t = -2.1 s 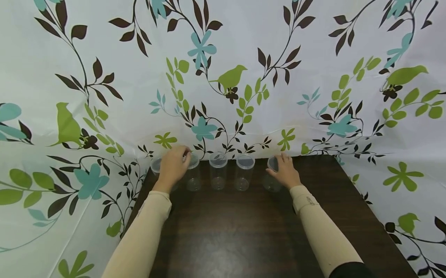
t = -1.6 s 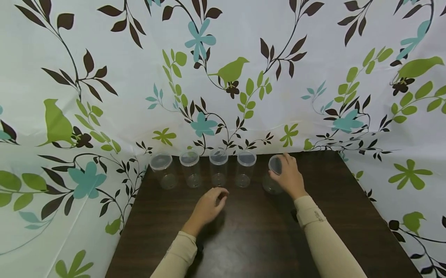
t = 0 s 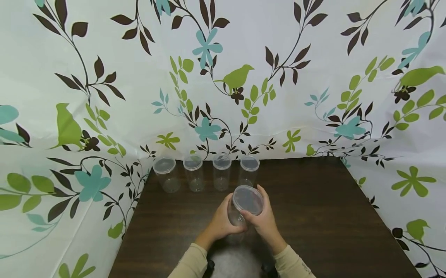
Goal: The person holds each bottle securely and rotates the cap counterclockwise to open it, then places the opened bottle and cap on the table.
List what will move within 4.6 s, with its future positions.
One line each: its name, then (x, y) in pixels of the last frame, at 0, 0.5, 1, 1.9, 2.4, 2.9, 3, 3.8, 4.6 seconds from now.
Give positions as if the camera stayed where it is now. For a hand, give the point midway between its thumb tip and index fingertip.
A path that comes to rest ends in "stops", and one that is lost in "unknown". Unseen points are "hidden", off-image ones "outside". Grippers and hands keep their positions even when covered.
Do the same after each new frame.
clear plastic jar with lid: (243, 208) (236, 211) (236, 217) (233, 212) (236, 215) (238, 205) (238, 207) (234, 211) (233, 215)
left hand: (241, 213) (234, 216) (235, 220) (231, 215) (234, 218) (230, 216) (231, 216) (230, 218) (228, 224)
right hand: (248, 201) (237, 207) (242, 211) (233, 203) (235, 203) (245, 193) (243, 195) (240, 201) (239, 202)

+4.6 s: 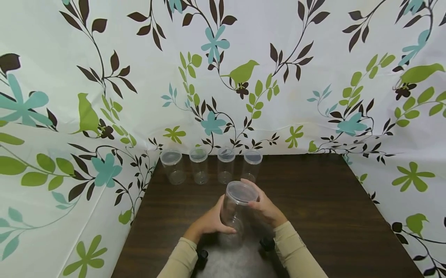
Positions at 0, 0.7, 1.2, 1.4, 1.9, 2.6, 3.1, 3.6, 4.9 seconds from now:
clear plastic jar with lid: (237, 205) (230, 200) (237, 206) (240, 211) (236, 196) (242, 206) (242, 203) (235, 195) (236, 199)
left hand: (232, 213) (224, 208) (231, 212) (234, 217) (231, 204) (237, 213) (237, 209) (230, 203) (232, 208)
right hand: (243, 192) (243, 192) (245, 194) (247, 194) (252, 188) (248, 193) (253, 189) stops

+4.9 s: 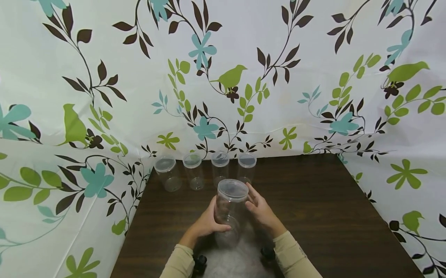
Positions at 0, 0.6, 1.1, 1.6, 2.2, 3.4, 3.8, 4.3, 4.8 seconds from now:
clear plastic jar with lid: (230, 204) (232, 201) (232, 213) (227, 205) (229, 201) (230, 205) (227, 200) (230, 203) (233, 212)
right hand: (244, 193) (237, 193) (238, 199) (236, 196) (233, 195) (243, 193) (237, 194) (236, 194) (241, 196)

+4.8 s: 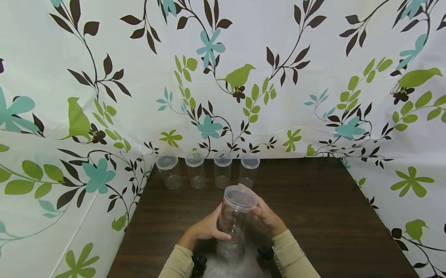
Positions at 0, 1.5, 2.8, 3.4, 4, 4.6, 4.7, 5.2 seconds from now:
clear plastic jar with lid: (236, 213) (231, 206) (229, 202) (234, 214) (236, 219) (228, 199) (229, 199) (232, 200)
left hand: (230, 219) (225, 212) (223, 210) (227, 219) (229, 223) (222, 206) stops
right hand: (244, 197) (236, 193) (237, 194) (240, 201) (245, 200) (238, 193) (237, 194) (234, 193)

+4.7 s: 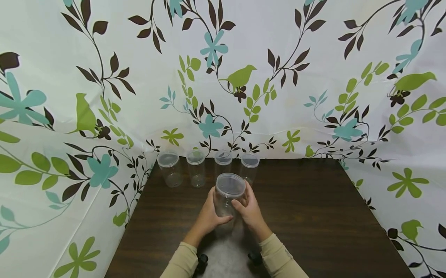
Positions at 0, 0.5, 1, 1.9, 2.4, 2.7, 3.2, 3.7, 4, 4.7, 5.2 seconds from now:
clear plastic jar with lid: (229, 197) (232, 198) (233, 210) (225, 200) (228, 201) (228, 201) (229, 209) (228, 212) (226, 206) (226, 197) (227, 203)
left hand: (223, 204) (225, 205) (226, 214) (220, 208) (222, 208) (221, 208) (222, 214) (224, 216) (221, 213) (220, 205) (221, 211)

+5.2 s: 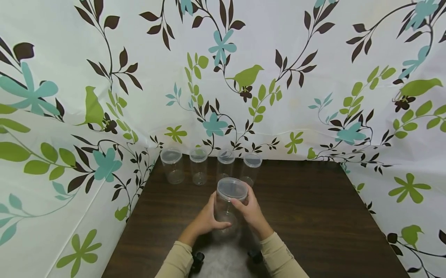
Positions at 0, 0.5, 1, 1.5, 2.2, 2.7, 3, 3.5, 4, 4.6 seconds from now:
clear plastic jar with lid: (229, 202) (231, 212) (230, 209) (228, 197) (229, 205) (231, 210) (228, 207) (224, 200) (226, 205) (229, 214)
left hand: (223, 209) (227, 219) (224, 215) (222, 204) (222, 211) (225, 216) (222, 212) (218, 207) (220, 211) (223, 219)
right hand: (234, 192) (237, 200) (240, 195) (234, 191) (234, 194) (239, 196) (240, 194) (231, 193) (228, 196) (234, 201)

